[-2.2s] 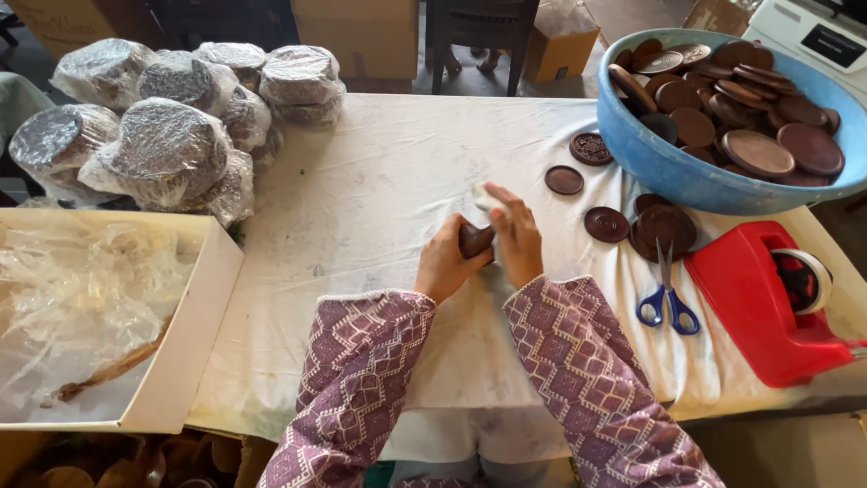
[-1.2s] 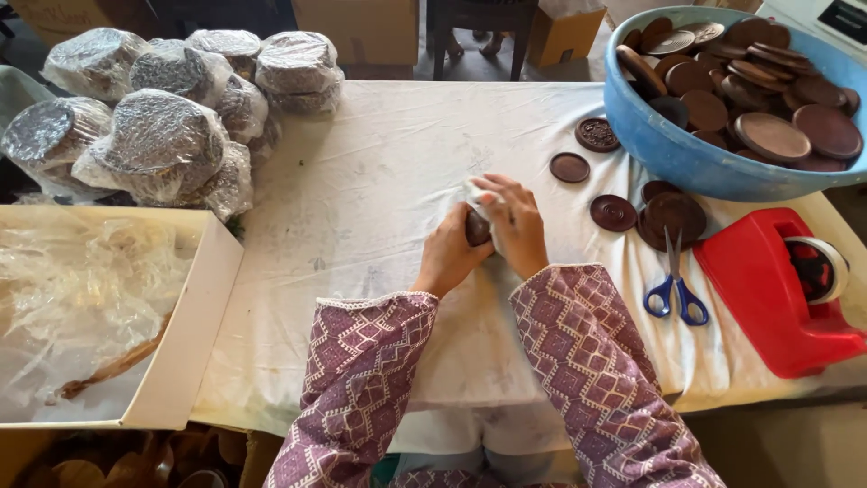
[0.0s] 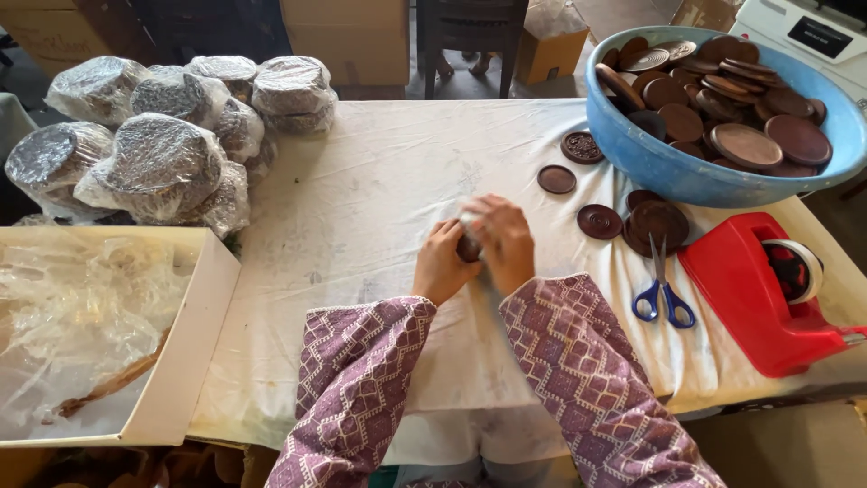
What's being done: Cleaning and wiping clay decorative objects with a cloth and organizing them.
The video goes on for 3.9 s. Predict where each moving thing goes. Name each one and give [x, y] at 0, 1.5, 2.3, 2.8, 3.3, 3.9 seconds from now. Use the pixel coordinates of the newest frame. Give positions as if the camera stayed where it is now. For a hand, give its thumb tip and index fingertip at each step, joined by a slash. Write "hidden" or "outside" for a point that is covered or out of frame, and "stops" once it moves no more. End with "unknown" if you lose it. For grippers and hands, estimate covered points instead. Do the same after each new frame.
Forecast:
dark brown coaster holder: [467, 248] [479, 242] [481, 238] [482, 236] [420, 196] [425, 196]
white wiping cloth: [470, 220] [482, 208] [452, 216] [499, 222] [433, 217] [438, 214]
left hand: [482, 255]/[471, 232] [492, 259]/[483, 246] [474, 268]/[475, 258] [490, 262]/[484, 253] [380, 200]/[434, 191] [392, 200]/[434, 190]
right hand: [479, 220]/[471, 204] [492, 214]/[484, 195] [455, 242]/[452, 211] [509, 203]/[488, 193] [433, 256]/[431, 207] [435, 252]/[436, 204]

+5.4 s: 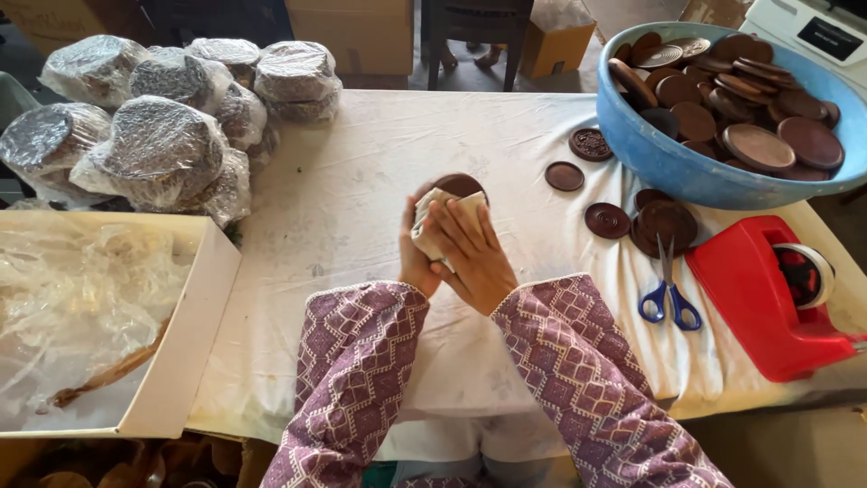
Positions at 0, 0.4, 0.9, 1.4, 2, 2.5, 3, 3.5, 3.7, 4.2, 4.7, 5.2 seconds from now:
dark brown coaster holder: [454, 192] [441, 232] [439, 209] [469, 224] [458, 214] [481, 215] [450, 208] [442, 212] [438, 220] [448, 213] [455, 232] [442, 228]
white wiping cloth: [442, 220] [458, 216] [468, 198] [491, 204] [500, 222] [512, 241] [481, 219] [458, 245] [451, 245] [459, 245] [481, 263] [454, 245]
left hand: [409, 202]/[444, 194] [425, 208]/[456, 197] [404, 198]/[438, 183] [501, 256]/[488, 209] [489, 257]/[482, 241] [502, 252]/[466, 192] [483, 244]/[430, 178] [415, 198]/[432, 195] [408, 194]/[450, 210] [417, 194]/[439, 198] [465, 221]/[442, 179] [427, 198]/[454, 205]
right hand: [433, 256]/[434, 207] [443, 242]/[453, 193] [468, 218]/[475, 176] [505, 196]/[473, 201] [499, 202]/[483, 195] [505, 196]/[493, 192] [482, 219]/[490, 209] [450, 242]/[445, 232] [443, 245]/[451, 228] [450, 250]/[448, 238] [483, 212]/[458, 214] [456, 251]/[457, 242]

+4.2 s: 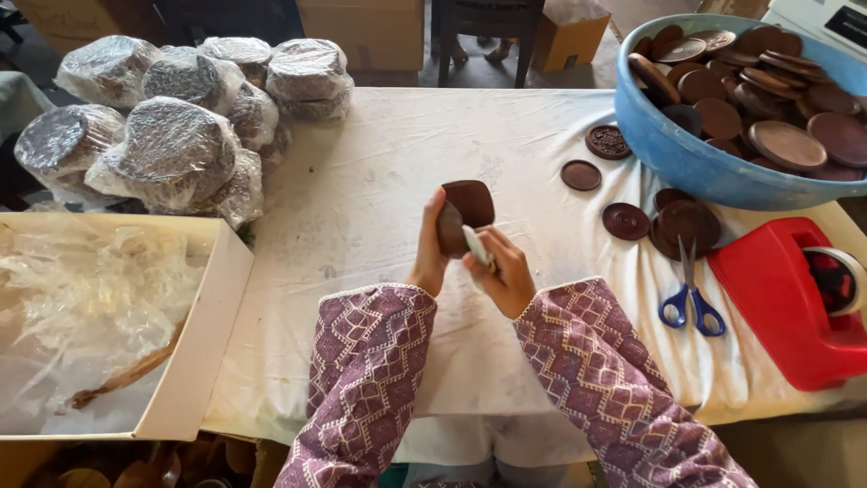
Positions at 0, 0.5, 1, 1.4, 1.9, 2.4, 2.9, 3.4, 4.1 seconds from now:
dark brown coaster holder: [463, 213] [471, 232] [458, 228] [455, 231] [463, 229] [472, 230] [471, 221] [468, 222] [459, 222]
white wiping cloth: [475, 245] [497, 264] [470, 246] [453, 240] [481, 248] [474, 264] [504, 263] [472, 267] [467, 227]
left hand: [433, 194]/[455, 197] [481, 221]/[458, 179] [442, 198]/[470, 204] [436, 200]/[462, 205] [450, 210]/[455, 199] [449, 196]/[479, 202] [475, 219]/[467, 189] [454, 206]/[473, 203] [446, 204]/[465, 199]
right hand: [466, 250]/[464, 238] [500, 212]/[474, 214] [471, 251]/[473, 243] [460, 257]/[462, 236] [468, 238]/[469, 230] [461, 261]/[470, 242] [508, 217]/[486, 227] [485, 252]/[475, 236] [482, 254]/[470, 246]

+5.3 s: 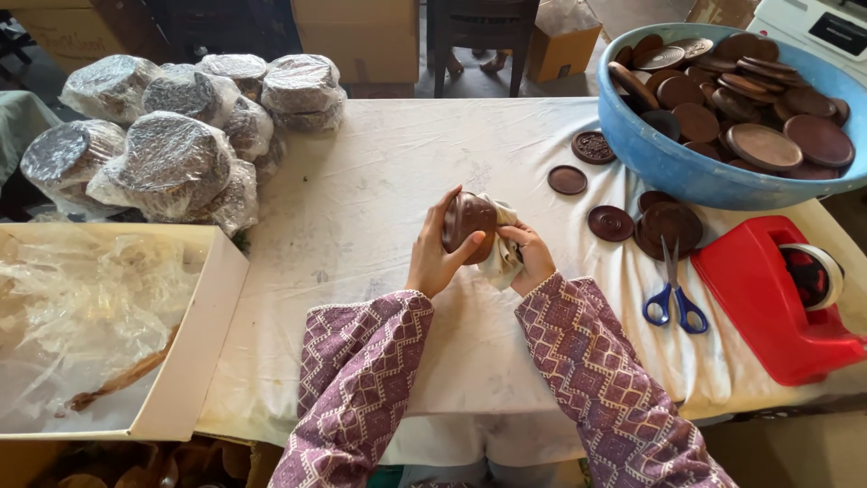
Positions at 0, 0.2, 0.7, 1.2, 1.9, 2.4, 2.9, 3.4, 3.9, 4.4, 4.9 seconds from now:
white wiping cloth: [501, 247] [497, 249] [481, 217] [495, 224] [496, 252] [512, 246] [479, 240] [487, 218] [496, 228] [490, 268] [507, 222]
left hand: [480, 230]/[456, 185] [469, 220]/[452, 185] [435, 202]/[472, 207] [463, 209]/[474, 205] [465, 216]/[469, 200] [487, 232]/[462, 187] [446, 204]/[461, 201] [454, 205]/[487, 213] [465, 213]/[465, 207] [476, 221]/[467, 203] [475, 220]/[469, 201]
right hand: [501, 226]/[490, 215] [491, 238]/[481, 229] [495, 245]/[488, 241] [499, 250]/[492, 246] [494, 248]/[481, 244] [502, 235]/[491, 228] [486, 260]/[478, 254] [490, 252]/[481, 245] [490, 260]/[485, 254] [489, 258]/[477, 258] [492, 246]/[484, 227]

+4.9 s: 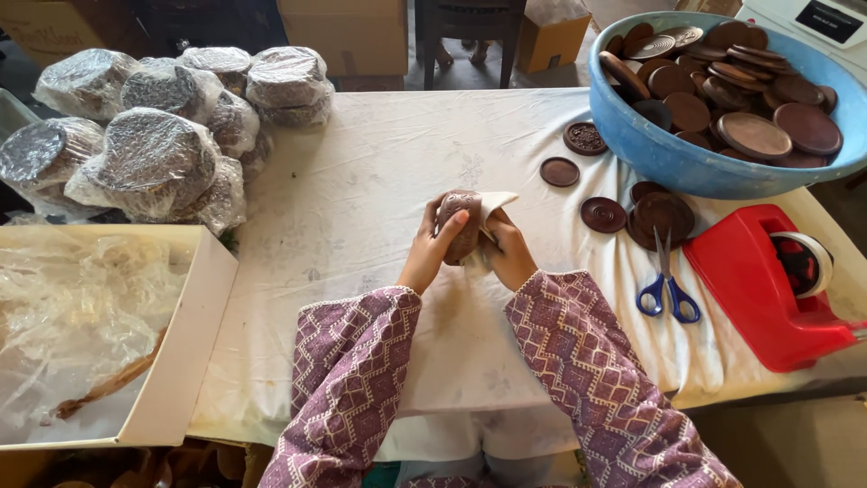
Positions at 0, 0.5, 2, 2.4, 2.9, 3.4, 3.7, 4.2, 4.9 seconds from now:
dark brown coaster holder: [458, 225] [476, 234] [456, 228] [462, 227] [466, 227] [456, 222] [458, 227] [469, 231] [459, 226]
white wiping cloth: [493, 213] [488, 272] [480, 212] [495, 204] [476, 267] [475, 229] [486, 211] [488, 270] [482, 250]
left hand: [460, 212]/[455, 193] [481, 231]/[469, 200] [457, 209]/[465, 194] [457, 208]/[462, 191] [465, 219]/[464, 194] [442, 203]/[458, 193] [450, 207]/[458, 198] [475, 225]/[457, 191] [451, 211]/[460, 197]
right hand: [479, 238]/[471, 218] [481, 249]/[470, 247] [476, 248]/[469, 237] [484, 244]/[479, 233] [476, 248]/[468, 253] [468, 252]/[462, 240] [476, 247]/[470, 228] [474, 261]/[467, 253] [473, 258]/[466, 248]

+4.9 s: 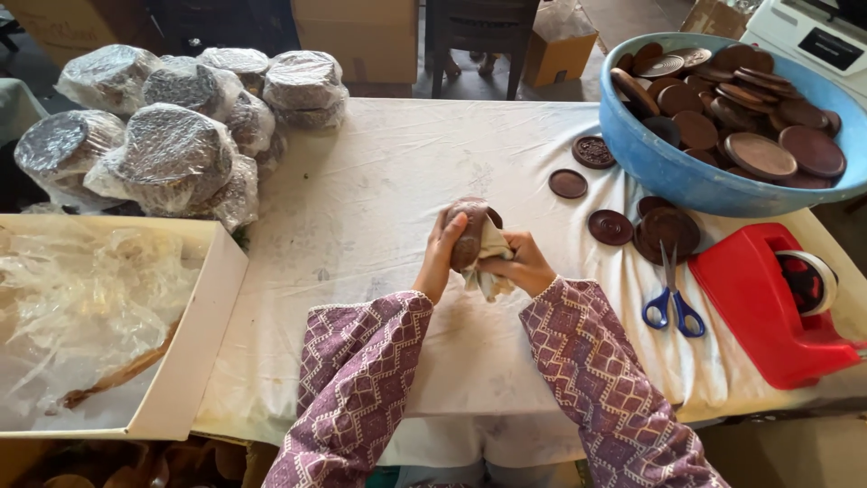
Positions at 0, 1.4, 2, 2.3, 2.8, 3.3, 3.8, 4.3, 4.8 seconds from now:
dark brown coaster holder: [467, 232] [476, 236] [484, 243] [466, 231] [472, 235] [468, 240] [474, 237] [480, 237] [445, 208]
white wiping cloth: [489, 256] [489, 277] [506, 268] [494, 245] [500, 233] [498, 225] [495, 278] [511, 243] [518, 235]
left hand: [460, 217]/[468, 203] [478, 232]/[468, 198] [488, 240]/[479, 203] [471, 225]/[460, 196] [477, 231]/[460, 197] [463, 223]/[465, 210] [479, 235]/[461, 204] [500, 272]/[463, 196] [469, 234]/[422, 202]
right hand: [481, 264]/[474, 254] [479, 267]/[472, 264] [494, 252]/[486, 250] [485, 253]/[478, 236] [479, 260]/[475, 233] [482, 257]/[480, 235] [483, 263]/[477, 260] [503, 234]/[492, 225] [519, 222]/[517, 212]

